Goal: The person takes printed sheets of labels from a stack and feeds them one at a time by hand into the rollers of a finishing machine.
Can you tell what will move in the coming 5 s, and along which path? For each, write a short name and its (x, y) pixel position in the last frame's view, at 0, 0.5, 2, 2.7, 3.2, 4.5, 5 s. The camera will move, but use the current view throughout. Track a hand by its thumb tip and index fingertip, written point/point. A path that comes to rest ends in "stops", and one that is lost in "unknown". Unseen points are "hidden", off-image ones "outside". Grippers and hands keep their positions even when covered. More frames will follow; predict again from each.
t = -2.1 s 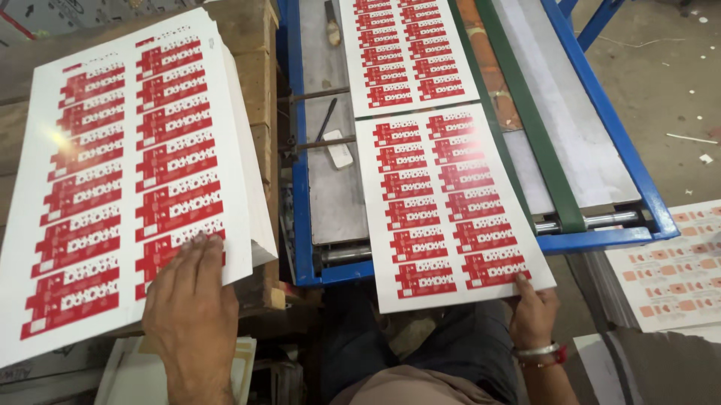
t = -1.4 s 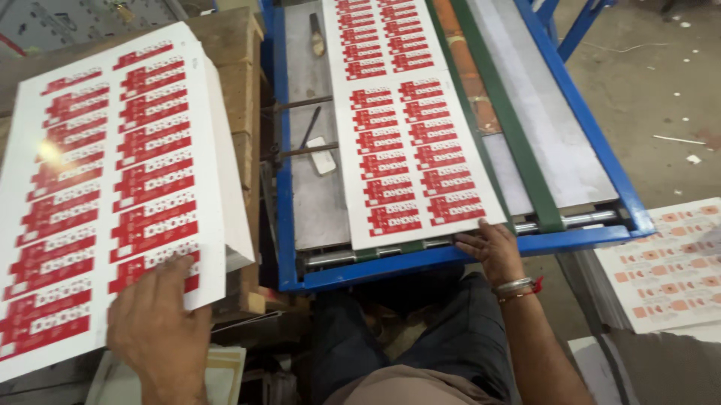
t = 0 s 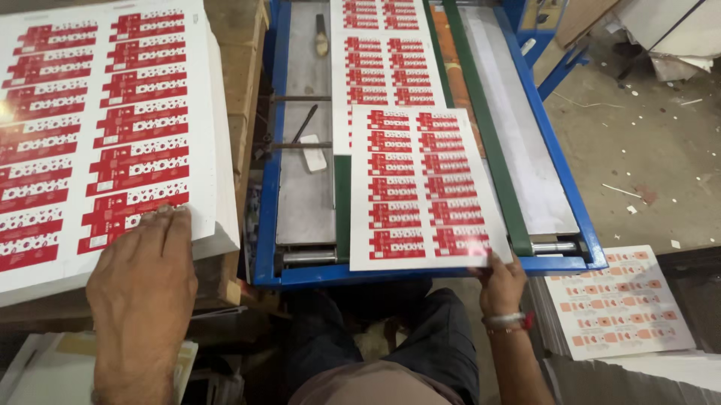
white sheet of red labels: (422, 182) (408, 216) (383, 70) stops
white sheet of red labels: (88, 141) (110, 143) (210, 177) (410, 200) (411, 205) (351, 24) (351, 24)
white sheet of red labels: hidden hidden (36, 144) (98, 141) (107, 150) (196, 188) (378, 162)
white sheet of red labels: hidden hidden hidden hidden hidden (35, 139) (90, 134)
left hand: (178, 245)/(179, 216) (179, 253)/(183, 217) (346, 295)/(318, 238) (187, 256)/(185, 218) (190, 259)/(180, 226) (318, 280)/(315, 244) (189, 235)/(179, 201)
right hand: (493, 252)/(491, 244) (484, 294)/(480, 289) (387, 234)/(371, 217) (489, 275)/(489, 267) (485, 281)/(481, 275) (362, 273)/(337, 246) (469, 228)/(469, 220)

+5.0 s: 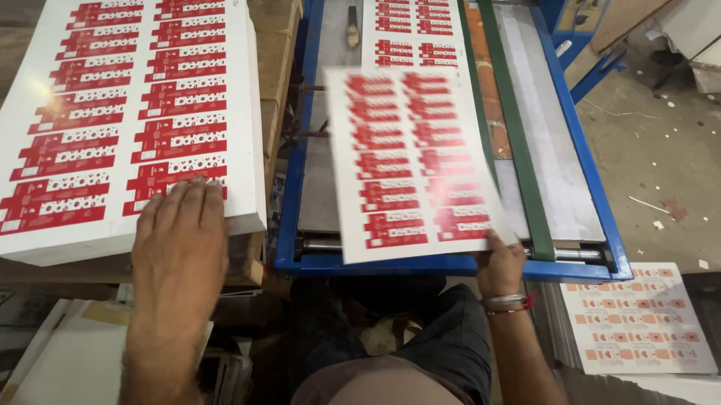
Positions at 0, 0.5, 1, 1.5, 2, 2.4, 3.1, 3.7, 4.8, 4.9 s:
white sheet of red labels: (412, 158) (433, 209) (438, 180) (411, 11) stops
white sheet of red labels: (135, 113) (143, 119) (148, 130) (141, 130) (199, 161) (365, 154) (435, 213) (429, 182) (420, 47) (420, 47)
white sheet of red labels: hidden hidden hidden hidden (54, 122) (54, 122) (142, 121) (149, 140) (182, 141) (247, 156)
left hand: (219, 218)/(212, 184) (205, 232)/(204, 194) (214, 237)/(215, 204) (209, 242)/(215, 201) (304, 255)/(302, 216) (291, 260)/(266, 211) (214, 228)/(211, 196) (216, 244)/(217, 210) (260, 240)/(264, 203) (339, 259)/(339, 220)
right hand: (490, 230)/(490, 222) (498, 299)/(494, 291) (495, 262)/(492, 257) (487, 247)/(479, 245) (398, 267)/(373, 246) (465, 226)/(461, 213) (503, 297)/(499, 290) (489, 253)/(486, 247) (418, 250)/(399, 233) (391, 266)/(368, 246)

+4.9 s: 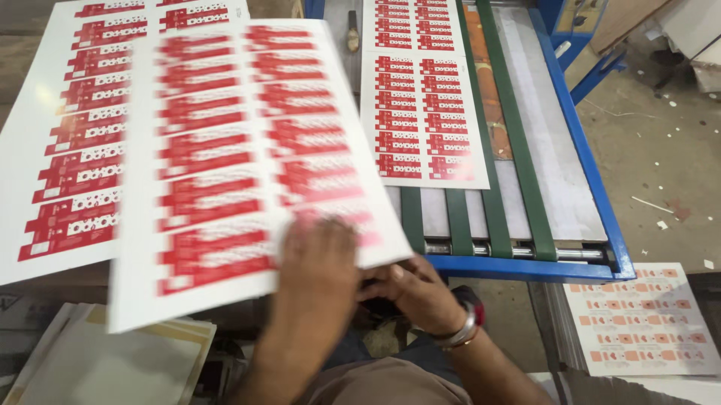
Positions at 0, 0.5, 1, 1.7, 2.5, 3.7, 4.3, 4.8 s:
white sheet of red labels: (254, 163) (425, 157) (435, 218) (432, 170) (444, 34) stops
white sheet of red labels: (90, 129) (141, 129) (156, 128) (151, 144) (250, 153) (440, 206) (438, 173) (508, 114)
white sheet of red labels: hidden hidden hidden hidden (93, 124) (161, 121) (213, 120) hidden
left hand: (345, 264)/(344, 225) (230, 226)/(221, 193) (217, 233)/(211, 198) (220, 234)/(216, 203) (374, 275)/(352, 225) (239, 224)/(238, 201) (254, 219)/(258, 189) (478, 198)/(500, 172)
right hand: (396, 270)/(373, 251) (489, 229)/(491, 223) (496, 299)/(493, 290) (485, 237)/(481, 233) (401, 226)/(392, 202) (513, 290)/(513, 284) (477, 246)/(465, 249) (457, 258)/(448, 257)

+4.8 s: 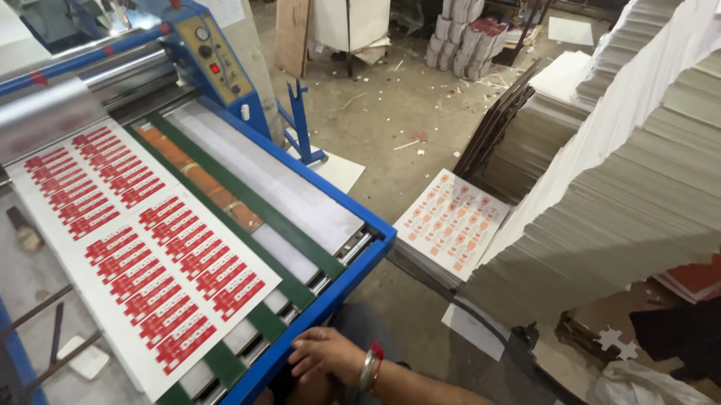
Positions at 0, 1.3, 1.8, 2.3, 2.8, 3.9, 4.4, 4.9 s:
white sheet of red labels: hidden outside (149, 390) (121, 322) outside stops
white sheet of red labels: hidden outside outside outside outside (174, 285) (154, 320) (75, 305)
left hand: (220, 325)/(220, 291) outside outside outside outside outside outside outside
right hand: (299, 344)/(295, 345) (291, 321)/(285, 315) (334, 303)/(331, 297) (306, 269)/(304, 271) (322, 316)/(316, 317) (321, 268)/(322, 263) (340, 312)/(337, 307) (300, 274)/(297, 272)

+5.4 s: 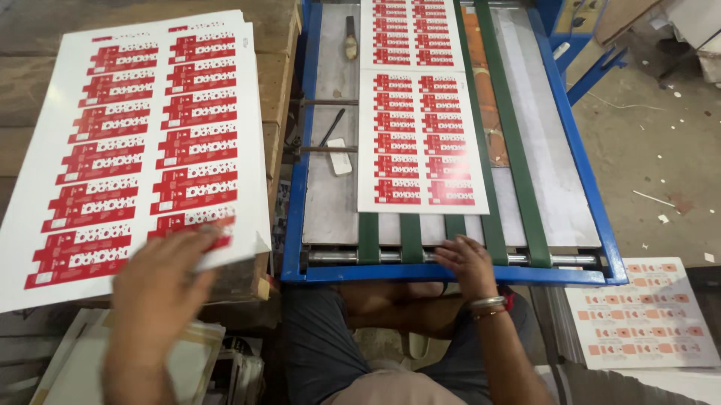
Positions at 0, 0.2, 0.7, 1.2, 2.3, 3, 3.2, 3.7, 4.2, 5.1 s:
white sheet of red labels: (149, 152) (141, 171) (362, 154) (433, 194) (418, 156) (398, 26) stops
white sheet of red labels: hidden (33, 171) (33, 171) (151, 148) (145, 169) (241, 221) (320, 196) (445, 205) (431, 213) (402, 65)
white sheet of red labels: hidden hidden hidden hidden hidden (70, 177) (70, 177) (128, 166) (149, 169) (139, 161)
left hand: (216, 271)/(215, 230) (220, 244)/(220, 220) (278, 255)/(244, 216) (228, 251)/(227, 220) (238, 254)/(221, 230) (368, 295)/(356, 250) (329, 282)/(306, 238) (228, 246)/(226, 224) (225, 243)/(228, 228) (212, 263)/(217, 225)
right hand: (461, 237)/(456, 233) (417, 243)/(403, 229) (454, 223)/(454, 214) (492, 267)/(492, 260) (477, 223)/(473, 226) (382, 258)/(367, 235) (441, 230)/(434, 218) (497, 265)/(502, 255) (481, 272)/(483, 263) (459, 249)/(451, 243)

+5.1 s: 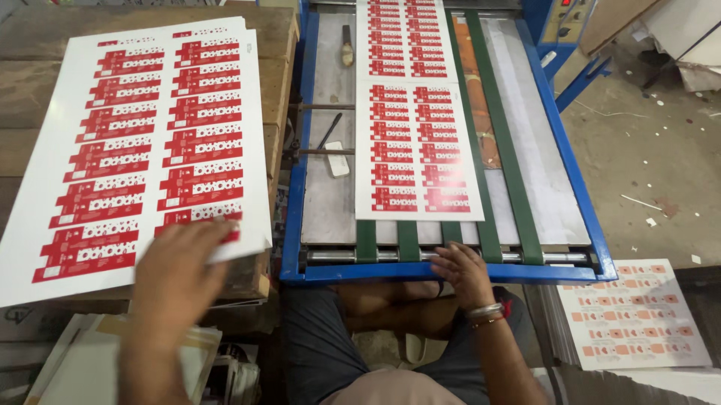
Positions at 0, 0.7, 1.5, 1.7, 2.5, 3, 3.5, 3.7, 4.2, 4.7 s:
white sheet of red labels: (158, 152) (357, 162) (424, 207) (425, 197) (403, 60) stops
white sheet of red labels: hidden (138, 146) (161, 150) (160, 154) (158, 153) (222, 184) (395, 156) (436, 179) (423, 213) (419, 171)
white sheet of red labels: hidden hidden hidden hidden hidden (77, 143) (136, 140) (151, 143) (157, 150) (159, 158)
left hand: (219, 257)/(224, 219) (284, 247)/(251, 208) (233, 237)/(236, 216) (235, 239)/(238, 219) (241, 248)/(239, 219) (331, 264)/(327, 232) (243, 237)/(216, 199) (231, 234)/(225, 209) (236, 250)/(226, 220) (235, 258)/(232, 230)
right hand: (456, 247)/(449, 242) (458, 219)/(455, 212) (483, 285)/(484, 277) (481, 268)/(483, 259) (476, 243)/(472, 241) (383, 272)/(359, 246) (481, 230)/(483, 221) (504, 242)/(506, 234) (491, 286)/(490, 278) (482, 231)/(481, 228)

